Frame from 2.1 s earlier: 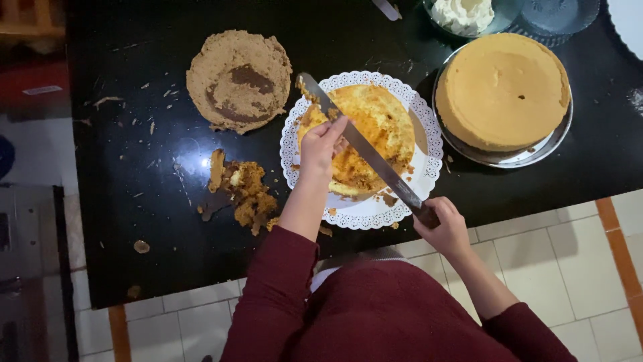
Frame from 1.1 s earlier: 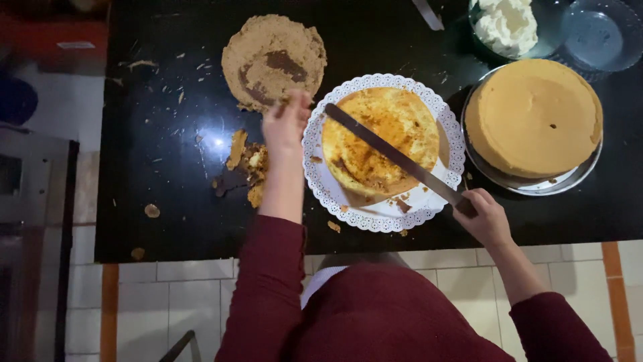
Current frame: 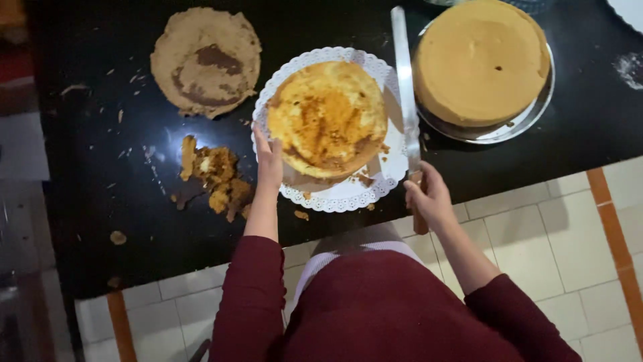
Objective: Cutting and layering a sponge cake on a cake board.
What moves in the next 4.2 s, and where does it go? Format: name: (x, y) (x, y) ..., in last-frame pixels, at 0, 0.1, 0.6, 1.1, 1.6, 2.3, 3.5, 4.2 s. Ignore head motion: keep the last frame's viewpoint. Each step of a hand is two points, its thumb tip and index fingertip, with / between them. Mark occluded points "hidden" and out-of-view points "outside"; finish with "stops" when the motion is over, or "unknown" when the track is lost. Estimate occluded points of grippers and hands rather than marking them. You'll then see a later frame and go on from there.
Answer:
long serrated knife with wooden handle: (409, 123) (409, 131) (412, 152) (407, 170) (415, 166) (418, 158) (413, 155) (405, 162)
trimmed yellow sponge cake: (328, 119) (331, 116) (346, 102) (348, 98) (347, 94) (342, 96) (343, 102) (346, 99)
white lace-edged cake board: (332, 131) (332, 131) (332, 131) (332, 131) (366, 112) (384, 115) stops
left hand: (278, 131)/(255, 123) (267, 131)/(258, 127) (291, 123)/(286, 109) (310, 127)/(288, 112) (385, 194)/(383, 168) (312, 119)/(277, 103) (324, 134)/(285, 108) (324, 128)/(286, 103)
right hand: (406, 184)/(416, 164) (407, 192)/(418, 171) (401, 208)/(414, 186) (397, 229)/(412, 205) (408, 225)/(420, 200) (416, 224)/(432, 198) (409, 210)/(420, 182) (397, 224)/(411, 196)

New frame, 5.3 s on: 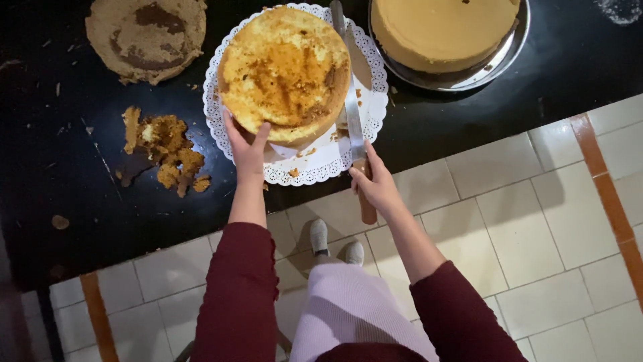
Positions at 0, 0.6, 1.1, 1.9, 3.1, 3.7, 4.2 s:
long serrated knife with wooden handle: (353, 113) (354, 119) (340, 106) (334, 113) (321, 141) (326, 134) (332, 156)
trimmed yellow sponge cake: (284, 76) (276, 76) (267, 77) (266, 77) (261, 81) (267, 84) (273, 87)
left hand: (273, 125)/(229, 107) (325, 139)/(302, 111) (318, 134)/(302, 112) (313, 130)/(300, 109) (314, 127)/(302, 108) (238, 115)/(202, 111) (238, 118)/(210, 108)
right hand: (353, 172)/(367, 142) (374, 200)/(378, 178) (365, 180)/(366, 160) (353, 182)/(354, 162) (344, 202)/(345, 181) (356, 196)/(353, 176) (360, 233)/(360, 209)

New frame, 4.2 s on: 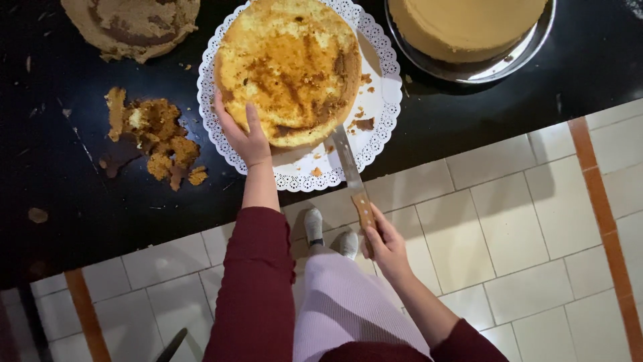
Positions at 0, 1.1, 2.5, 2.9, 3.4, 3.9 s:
long serrated knife with wooden handle: (344, 149) (363, 135) (337, 148) (334, 157) (332, 151) (326, 158)
trimmed yellow sponge cake: (287, 72) (301, 82) (303, 73) (301, 73) (296, 78) (294, 77)
left hand: (249, 103)/(218, 90) (317, 150)/(274, 117) (331, 142)/(309, 114) (330, 137)/(306, 113) (284, 135)/(246, 124) (271, 114)/(246, 102)
right hand: (369, 230)/(369, 205) (399, 192)/(396, 172) (355, 210)/(357, 188) (355, 223)/(357, 201) (352, 194)/(352, 174) (352, 231)/(353, 207)

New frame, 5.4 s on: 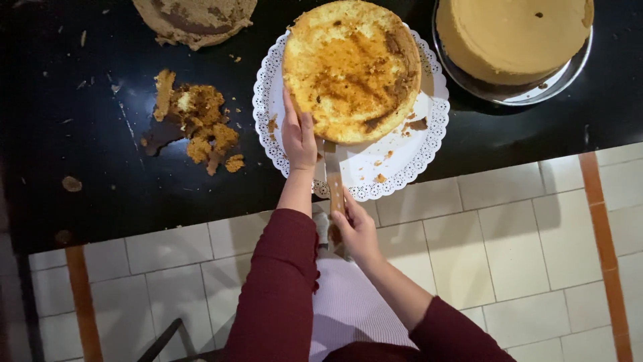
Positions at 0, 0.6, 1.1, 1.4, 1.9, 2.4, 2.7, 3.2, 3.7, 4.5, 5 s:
long serrated knife with wooden handle: (331, 156) (327, 162) (324, 156) (323, 154) (293, 154) (158, 129) (149, 132) stops
trimmed yellow sponge cake: (351, 71) (351, 74) (353, 76) (355, 78) (343, 96) (343, 96) (343, 96) (343, 103) (336, 84) outside (343, 59)
white lace-edged cake board: (351, 107) (351, 107) (351, 107) (351, 107) (351, 107) (351, 107) (351, 107) (348, 140) (344, 118) stops
left hand: (307, 111)/(282, 85) (310, 114)/(286, 90) (311, 116)/(288, 92) (313, 120)/(292, 94) (299, 167)/(303, 159) (159, 155)/(142, 133) (151, 158)/(131, 141) (276, 104)/(268, 96) (279, 95)/(264, 92) (234, 42)/(211, 5) (280, 111)/(272, 72)
right hand: (334, 214)/(344, 186) (336, 219)/(342, 193) (332, 201)/(333, 178) (331, 196)/(331, 172) (295, 254)/(299, 213) (300, 225)/(295, 215) (360, 192)/(367, 175) (417, 109)/(428, 101) (375, 72)/(378, 72) (393, 48)/(382, 12) (415, 114)/(394, 92)

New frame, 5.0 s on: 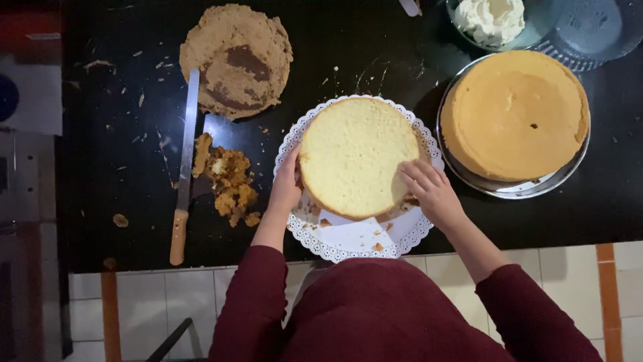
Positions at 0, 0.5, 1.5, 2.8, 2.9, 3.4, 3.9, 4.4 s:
trimmed yellow sponge cake: (359, 157) (354, 159) (359, 154) (353, 139) (354, 139) (353, 160) (353, 160) (367, 153)
left hand: (302, 174)/(299, 144) (291, 174)/(295, 170) (294, 158)/(317, 152) (325, 112)/(314, 108) (326, 111)/(321, 108) (277, 194)/(259, 179) (196, 208)/(177, 203) (246, 206)/(234, 186)
right hand: (419, 191)/(401, 172) (406, 157)/(416, 136) (387, 128)/(391, 116) (390, 173)/(384, 175) (388, 166)/(384, 164) (399, 164)/(413, 141) (409, 178)/(417, 159) (391, 173)/(382, 162)

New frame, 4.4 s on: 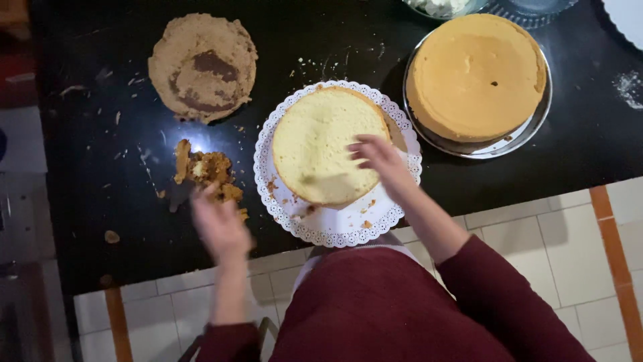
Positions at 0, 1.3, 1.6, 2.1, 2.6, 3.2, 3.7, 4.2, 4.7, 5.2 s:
long serrated knife with wooden handle: hidden (485, 165) (439, 188) (420, 201) (410, 181) (405, 196) (398, 164) (396, 168) (389, 177) (390, 194)
trimmed yellow sponge cake: (331, 146) (331, 146) (331, 146) (331, 146) (331, 146) (344, 129) (344, 132) stops
left hand: (230, 202)/(215, 185) (381, 156)/(372, 130) (397, 146)/(392, 119) (395, 142)/(392, 117) (398, 141)/(390, 116) (398, 141)/(389, 117) (383, 188)/(368, 140) (378, 191)/(364, 143) (376, 187)/(361, 141) (375, 190)/(358, 142)
right hand: (366, 147)/(357, 138) (450, 222)/(449, 215) (437, 218)/(432, 225) (422, 222)/(421, 230) (411, 203)/(409, 212) (407, 220)/(406, 228) (399, 182)/(397, 191) (396, 178)/(396, 189) (391, 200)/(391, 209) (390, 215)/(391, 225)

